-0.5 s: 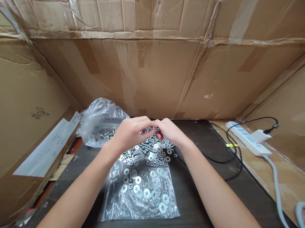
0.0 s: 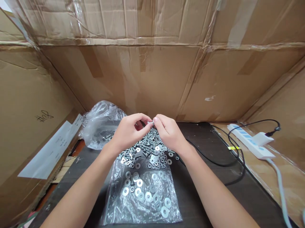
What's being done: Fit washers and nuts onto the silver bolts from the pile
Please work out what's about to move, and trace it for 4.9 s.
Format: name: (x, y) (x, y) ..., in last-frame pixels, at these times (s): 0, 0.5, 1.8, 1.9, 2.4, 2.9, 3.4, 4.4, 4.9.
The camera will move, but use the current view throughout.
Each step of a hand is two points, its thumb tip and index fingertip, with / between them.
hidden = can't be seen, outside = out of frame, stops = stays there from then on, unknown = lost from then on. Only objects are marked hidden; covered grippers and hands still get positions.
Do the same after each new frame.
silver bolt with nut: (151, 123) (153, 124) (153, 123) (154, 124) (158, 125) (158, 123) (156, 131) stops
left hand: (152, 125)/(152, 125) (154, 125)/(153, 125) (158, 124)/(156, 123) (157, 125)/(156, 124) (157, 126)/(157, 124) (159, 125)/(158, 124) (156, 130)/(158, 130) (154, 129)/(156, 129) (155, 126)/(154, 127)
right hand: (155, 119)/(158, 129) (156, 118)/(160, 131) (154, 118)/(158, 130) (156, 116)/(161, 131) (157, 115)/(162, 130) (155, 122)/(161, 128) (155, 127)/(163, 132) (151, 126)/(159, 134) (152, 119)/(155, 129)

